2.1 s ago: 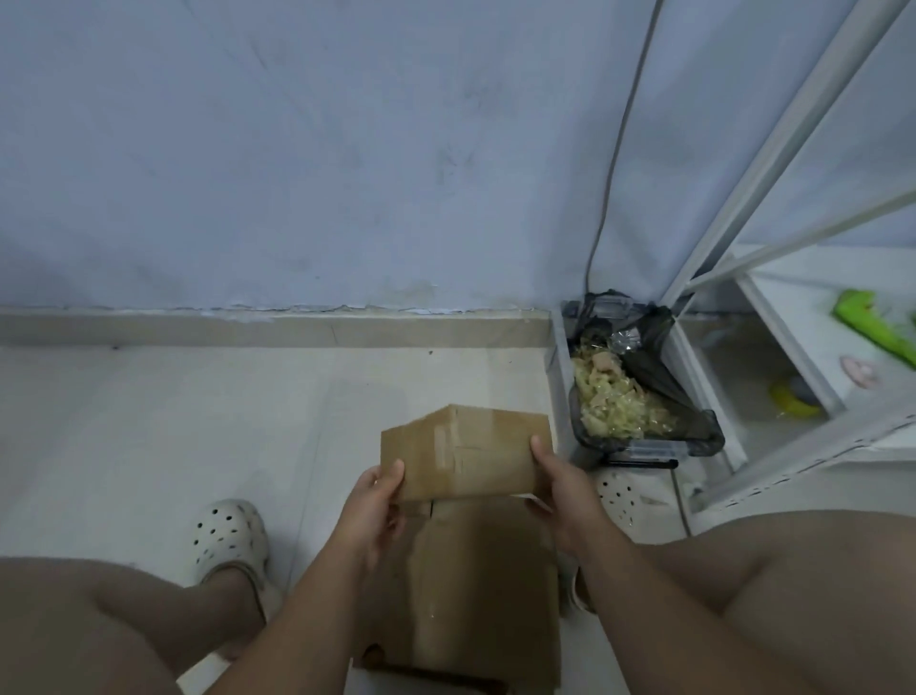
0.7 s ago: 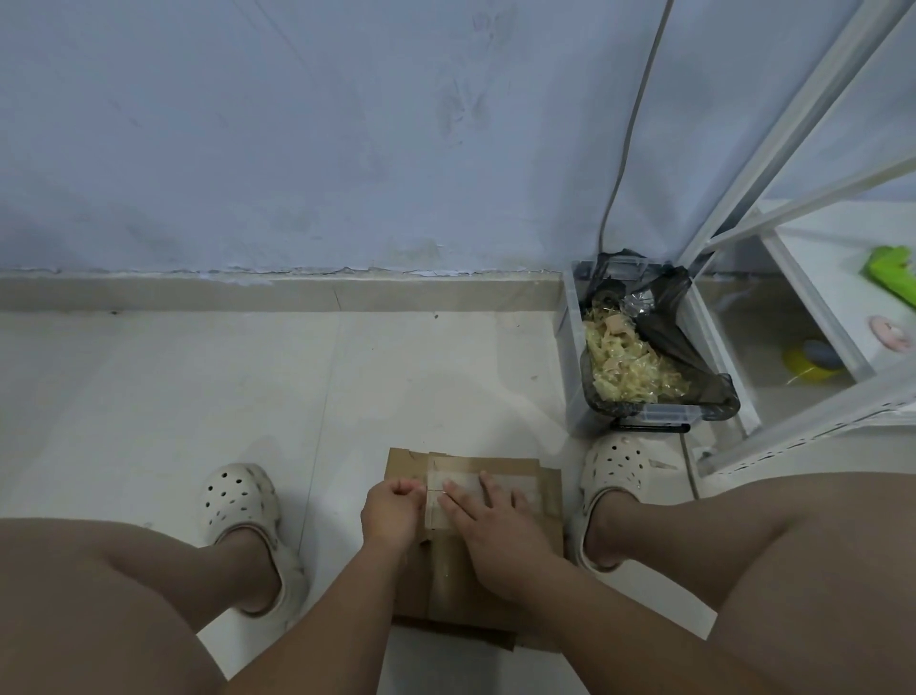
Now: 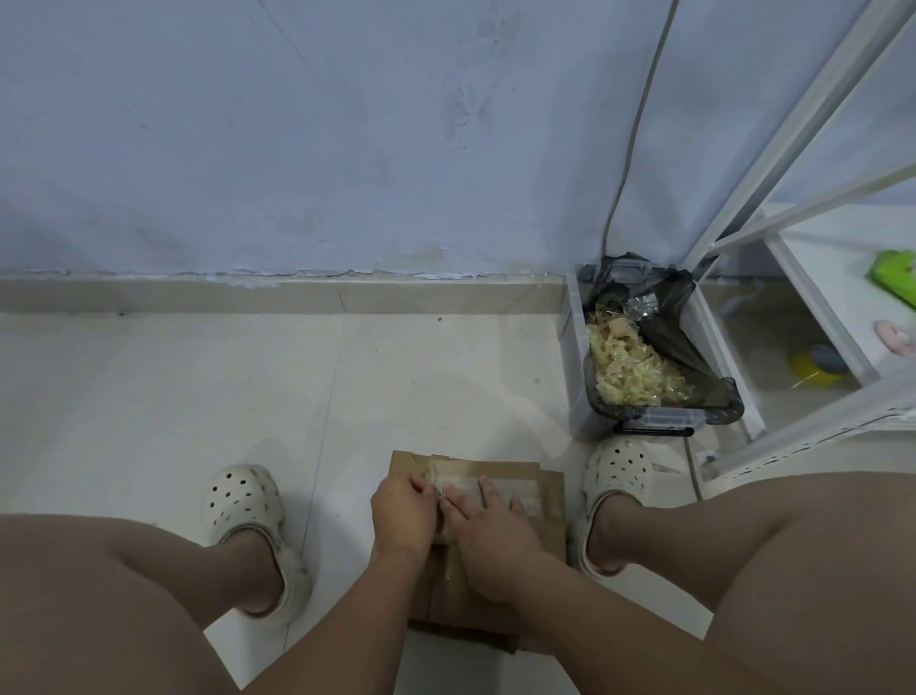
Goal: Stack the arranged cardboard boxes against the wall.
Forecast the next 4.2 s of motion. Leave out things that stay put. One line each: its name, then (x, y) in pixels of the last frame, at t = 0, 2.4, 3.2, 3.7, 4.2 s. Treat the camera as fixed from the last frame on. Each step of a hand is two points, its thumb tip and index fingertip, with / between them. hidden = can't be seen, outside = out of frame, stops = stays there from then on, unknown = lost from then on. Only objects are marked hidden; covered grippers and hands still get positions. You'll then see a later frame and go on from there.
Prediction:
small flattened cardboard box: (479, 496) (486, 498) (453, 498) stops
left hand: (422, 482)/(432, 490) (507, 533)/(493, 462) (468, 529)/(472, 451) (473, 527)/(473, 448) (476, 525)/(474, 447)
right hand: (472, 547)/(439, 487) (549, 481)/(538, 486) (583, 474)/(574, 466) (551, 480)/(542, 466) (523, 447)/(515, 482)

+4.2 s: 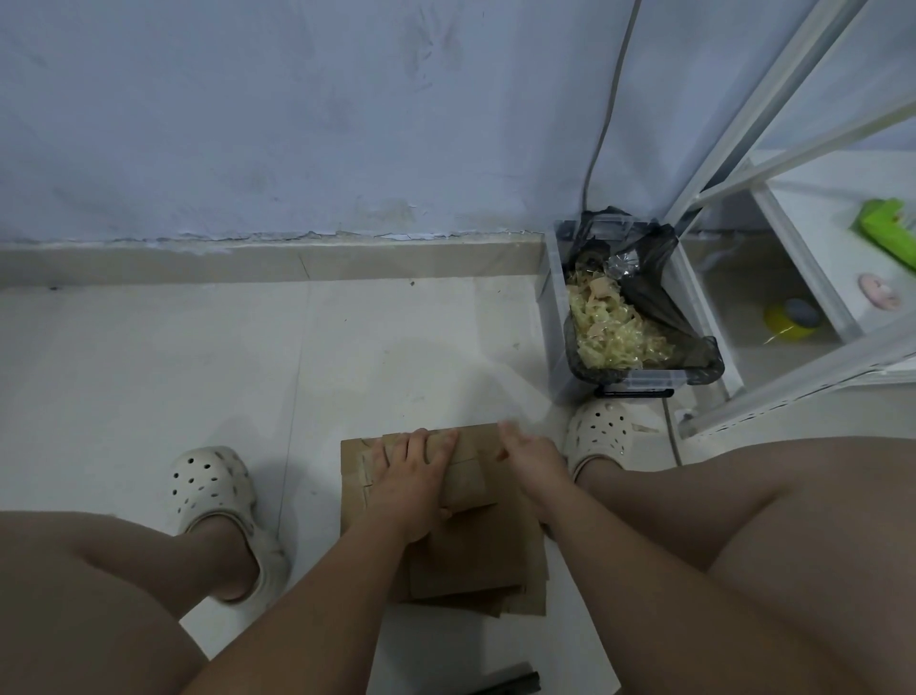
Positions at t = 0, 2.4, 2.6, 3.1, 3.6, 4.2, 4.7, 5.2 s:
small flattened cardboard box: (432, 474) (498, 402) (502, 406) (497, 399) (469, 403) (488, 397) (466, 433) (449, 423)
left hand: (456, 500)/(451, 421) (487, 367)/(441, 364) (494, 371)/(449, 367) (480, 368)/(442, 370) (435, 385)/(407, 406) (453, 401)/(451, 368) (383, 349)/(430, 374) (391, 395)/(396, 385)
right hand: (503, 419)/(496, 455) (611, 317)/(608, 313) (605, 325)/(613, 321) (587, 317)/(572, 329) (503, 384)/(503, 377) (534, 385)/(534, 375) (519, 384)/(516, 380) (516, 375)/(510, 411)

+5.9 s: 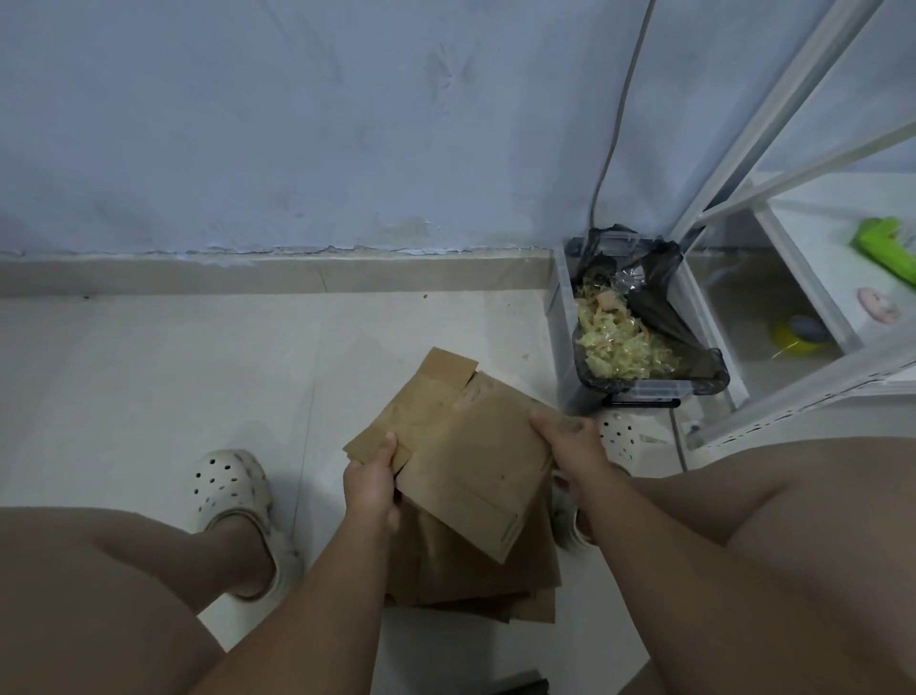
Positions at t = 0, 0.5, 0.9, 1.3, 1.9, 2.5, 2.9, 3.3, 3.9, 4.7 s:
small flattened cardboard box: (458, 451) (459, 490) (452, 517) (455, 521) (466, 524) (444, 494) (452, 432) (426, 346) (443, 315) (440, 310)
stack of flattened cardboard boxes: (458, 562) (458, 562) (458, 562) (465, 518) (457, 530) (438, 489) (443, 427) (419, 345) (435, 312) (429, 312)
left hand: (394, 434)/(390, 439) (393, 493)/(377, 507) (419, 515)/(355, 515) (420, 493)/(375, 497) (414, 514)/(406, 546) (387, 488)/(360, 515) (396, 422)/(392, 446) (373, 327)/(364, 351) (394, 297)/(381, 316) (421, 318)/(418, 309)
right hand: (529, 411)/(553, 419) (500, 464)/(516, 447) (487, 509)/(538, 471) (501, 539)/(504, 543) (509, 487)/(513, 523) (480, 454)/(484, 465) (493, 408)/(495, 414) (473, 332)/(488, 337) (485, 298)/(502, 292) (454, 324)/(453, 304)

